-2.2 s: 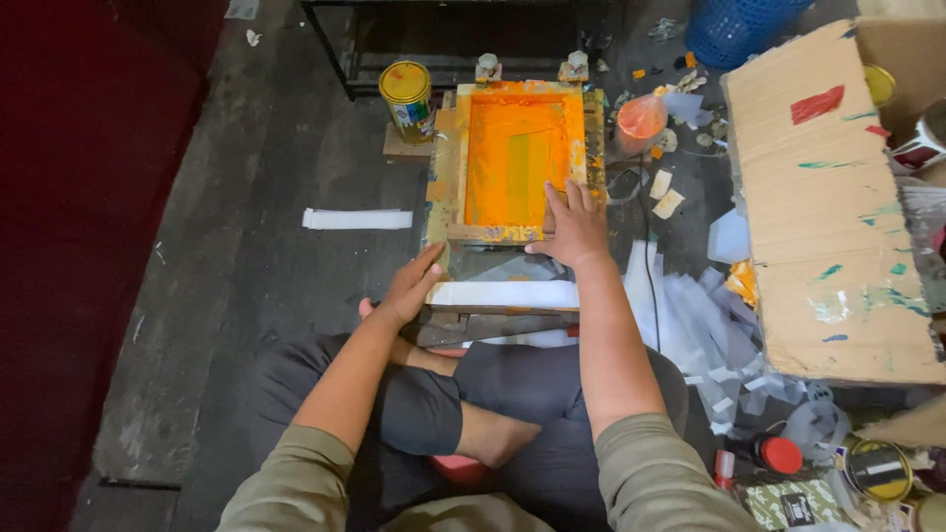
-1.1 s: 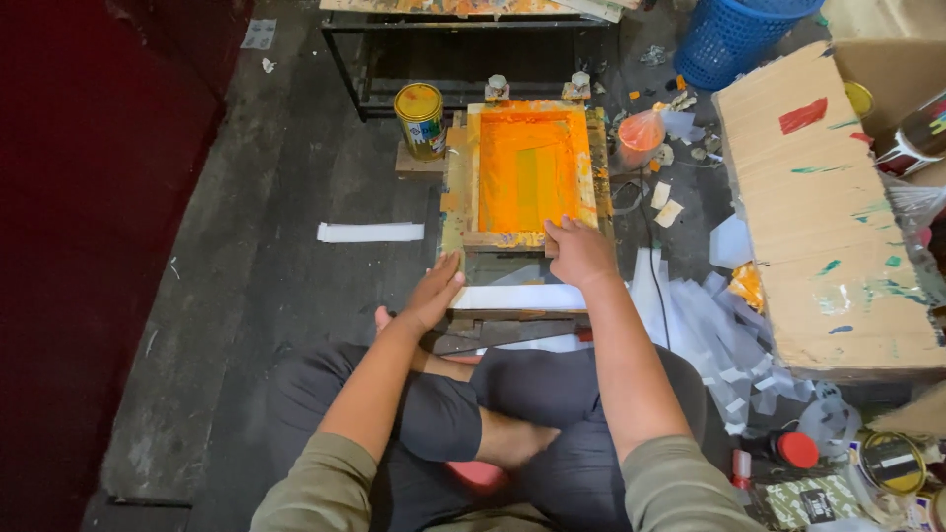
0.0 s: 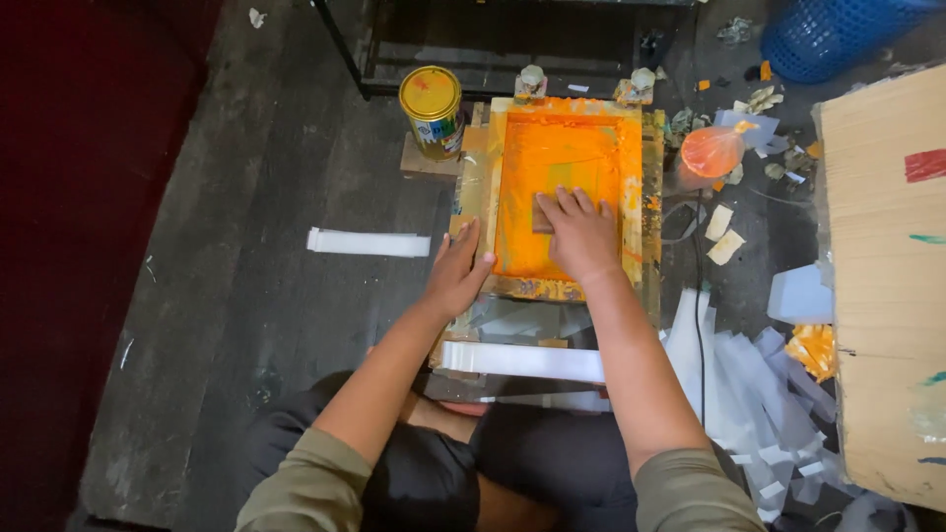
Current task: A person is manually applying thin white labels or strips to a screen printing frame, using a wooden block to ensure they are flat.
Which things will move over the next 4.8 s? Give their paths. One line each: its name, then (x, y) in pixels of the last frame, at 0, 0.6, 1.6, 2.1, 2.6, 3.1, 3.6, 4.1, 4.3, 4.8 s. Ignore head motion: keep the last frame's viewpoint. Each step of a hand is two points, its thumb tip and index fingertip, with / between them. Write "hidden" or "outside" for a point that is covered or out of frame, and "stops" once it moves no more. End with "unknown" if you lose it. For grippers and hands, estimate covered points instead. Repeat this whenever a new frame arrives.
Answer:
wooden squeegee block: (559, 217) (566, 261) (556, 206) (568, 258) (571, 215) (556, 214) (564, 260) (567, 214) (561, 203) (558, 232)
left hand: (494, 248)/(477, 217) (490, 284)/(478, 255) (489, 213)/(474, 187) (486, 266)/(475, 241) (481, 261)/(471, 236) (483, 219)/(473, 198) (483, 275)/(476, 254) (483, 260)/(469, 238) (485, 232)/(471, 211) (491, 248)/(474, 231)
right hand: (561, 233)/(537, 199) (566, 275)/(545, 250) (559, 222)/(541, 185) (569, 273)/(544, 251) (579, 228)/(560, 210) (562, 233)/(545, 196) (582, 273)/(557, 258) (579, 229)/(559, 209) (574, 218)/(553, 190) (567, 247)/(547, 219)

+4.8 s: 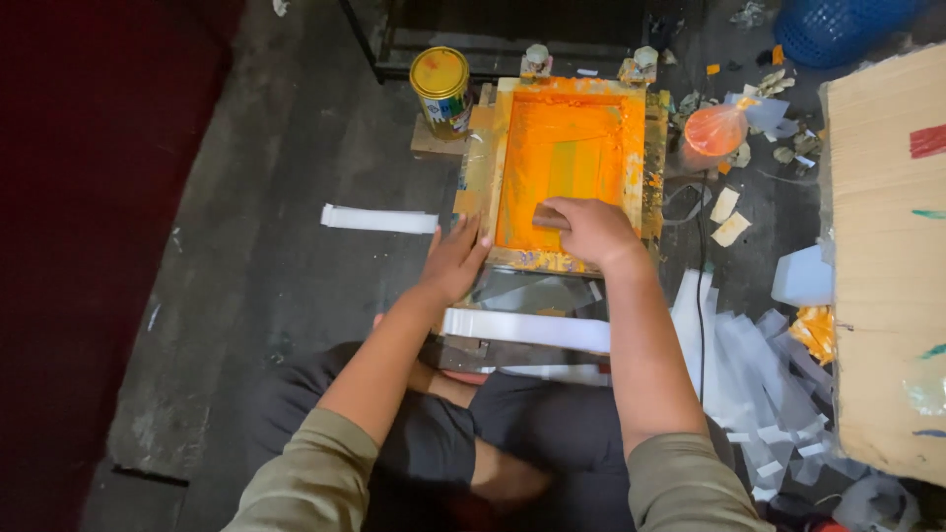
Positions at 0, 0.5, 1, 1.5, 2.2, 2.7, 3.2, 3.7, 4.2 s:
wooden squeegee block: (559, 219) (565, 218) (547, 202) (558, 231) (557, 179) (554, 211) (566, 244) (556, 191) (562, 238)
left hand: (491, 233)/(477, 217) (481, 257)/(475, 235) (479, 203)/(474, 188) (484, 246)/(477, 229) (483, 206)/(471, 185) (487, 219)/(477, 204) (488, 270)/(484, 247) (482, 197)/(476, 181) (491, 240)/(484, 226)
right hand: (567, 233)/(549, 206) (571, 231)/(552, 216) (555, 221)/(539, 188) (568, 242)/(541, 220) (572, 193)/(549, 167) (561, 222)/(544, 198) (580, 250)/(563, 241) (574, 204)/(553, 181) (578, 250)/(550, 229)

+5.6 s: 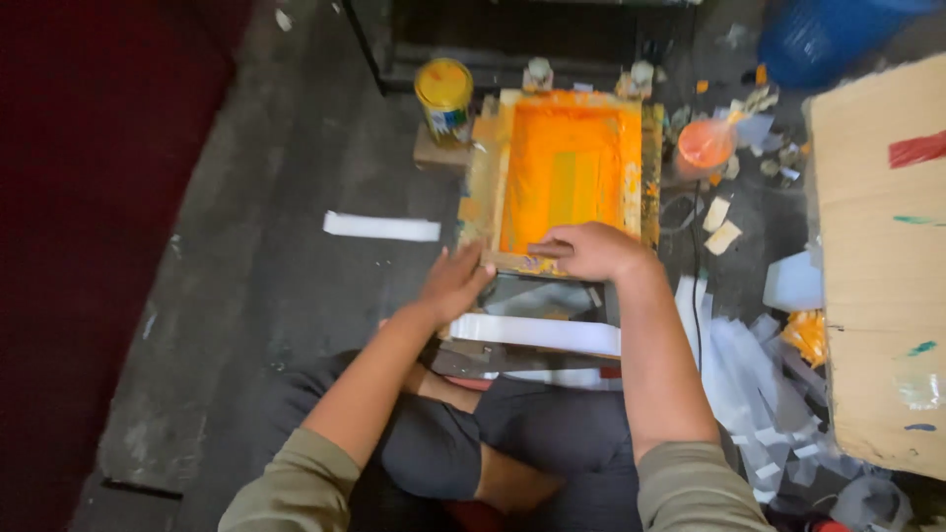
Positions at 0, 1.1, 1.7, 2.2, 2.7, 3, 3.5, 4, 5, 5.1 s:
wooden squeegee block: (556, 250) (609, 262) (620, 250) (643, 226) (651, 234) (635, 251) (610, 259) (596, 251) stops
translucent white strip: hidden hidden (535, 283) (539, 264) (540, 279) (521, 305) (529, 300) (542, 319) (515, 282) (508, 277)
left hand: (497, 263)/(483, 242) (479, 289)/(473, 270) (471, 295)/(471, 280) (533, 303)/(541, 274) (514, 314)/(521, 306) (454, 311)/(463, 310) (448, 285)/(451, 278) (479, 296)/(480, 296) (450, 276)/(457, 276) (440, 271)/(448, 270)
right hand: (560, 260)/(545, 251) (596, 291)/(597, 250) (580, 279)/(594, 248) (587, 254)/(618, 223) (592, 260)/(623, 228) (587, 280)/(609, 237) (573, 288)/(582, 241) (484, 316)/(488, 260) (526, 284)/(508, 278) (533, 282)/(519, 279)

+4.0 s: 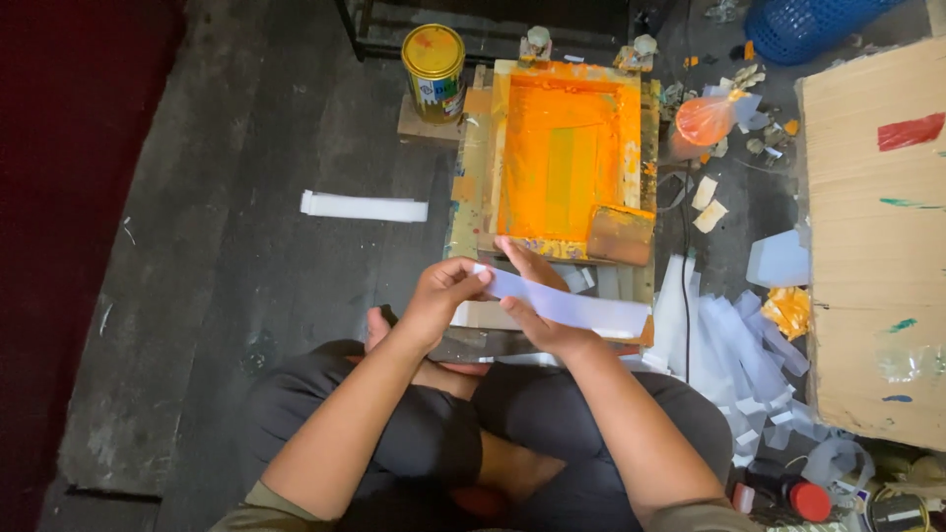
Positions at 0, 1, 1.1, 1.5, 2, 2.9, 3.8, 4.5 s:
translucent white strip: (562, 303) (532, 263) (523, 257) (505, 246) (503, 240) (517, 237) (515, 238) (513, 246)
left hand: (490, 276)/(490, 276) (456, 254)/(463, 253) (446, 249)/(454, 247) (427, 242)/(434, 238) (428, 242)/(428, 235) (432, 257)/(440, 241) (440, 249)/(422, 243) (449, 249)/(440, 232)
right hand: (502, 300)/(503, 238) (547, 265)/(525, 258) (552, 263)/(535, 259) (572, 249)/(564, 281) (570, 241)/(570, 231) (604, 244)/(588, 232) (584, 240)/(596, 211) (586, 237)/(588, 227)

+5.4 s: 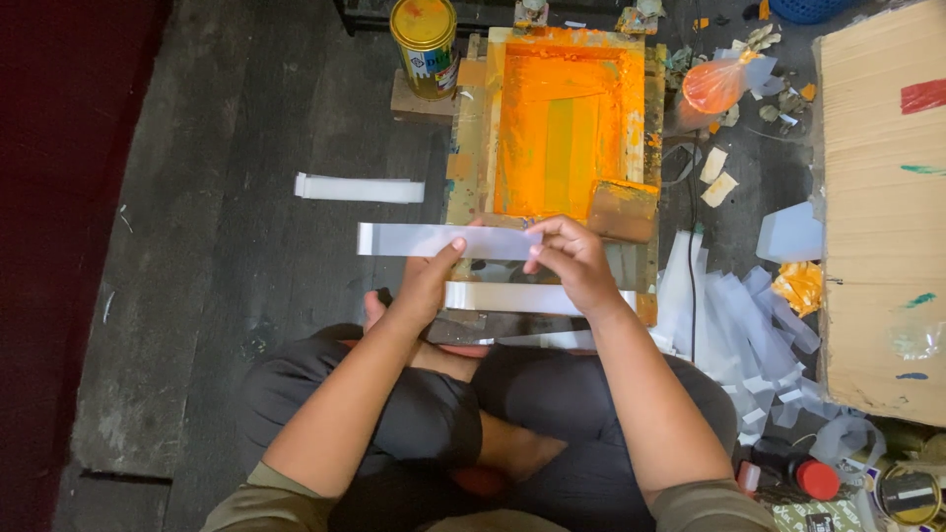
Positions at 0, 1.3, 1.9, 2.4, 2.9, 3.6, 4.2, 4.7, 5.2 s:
translucent white strip: (449, 241) (446, 268) (474, 260) (530, 232) (523, 226) (526, 217) (533, 217) (564, 244) (582, 263)
left hand: (467, 242)/(468, 227) (487, 266)/(495, 282) (486, 250)/(484, 253) (465, 236)/(461, 274) (450, 228)/(448, 219) (440, 238)/(449, 213) (454, 234)/(449, 218) (478, 248)/(475, 228) (502, 273)/(502, 251)
right hand: (531, 247)/(525, 230) (513, 287)/(497, 256) (557, 263)/(546, 236) (611, 232)/(604, 210) (604, 229)/(605, 224) (597, 223)/(611, 214) (608, 211)/(613, 178) (537, 250)/(523, 221) (509, 265)/(495, 246)

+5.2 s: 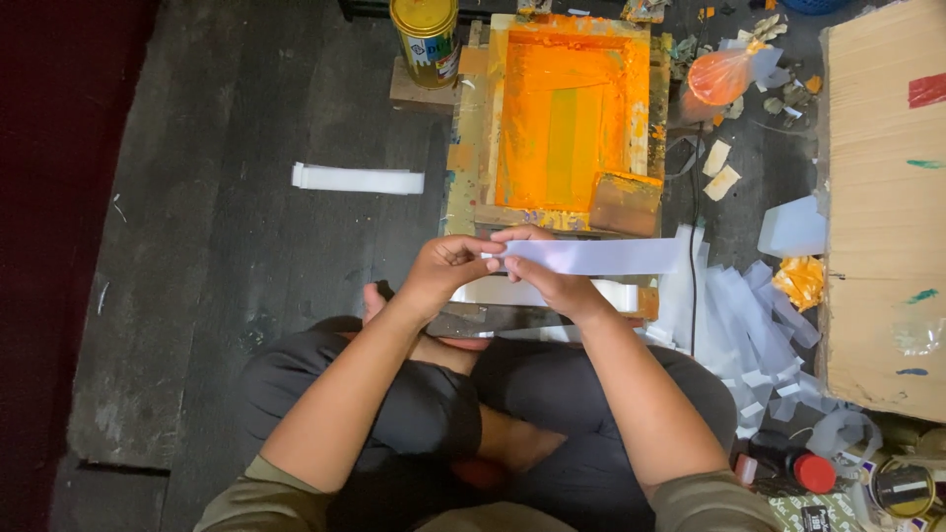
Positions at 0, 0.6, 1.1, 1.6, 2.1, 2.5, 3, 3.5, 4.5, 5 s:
translucent white strip: (582, 257) (558, 249) (503, 231) (469, 218) (464, 221) (440, 267) (428, 279) (446, 275) (522, 230) (528, 224)
left hand: (501, 267)/(502, 244) (486, 252)/(481, 237) (435, 220)/(417, 204) (401, 202)/(372, 193) (433, 217)/(444, 182) (495, 269)/(501, 240) (490, 263)/(512, 255) (477, 255)/(501, 251) (472, 247)/(487, 250) (480, 245)/(486, 257)
right hand: (509, 259)/(494, 239) (524, 246)/(511, 225) (534, 237)/(524, 213) (545, 228)/(529, 205) (546, 227)/(531, 211) (522, 255)/(514, 247) (506, 269)/(504, 264) (530, 251)/(524, 244) (597, 208)/(595, 198) (606, 202)/(605, 193)

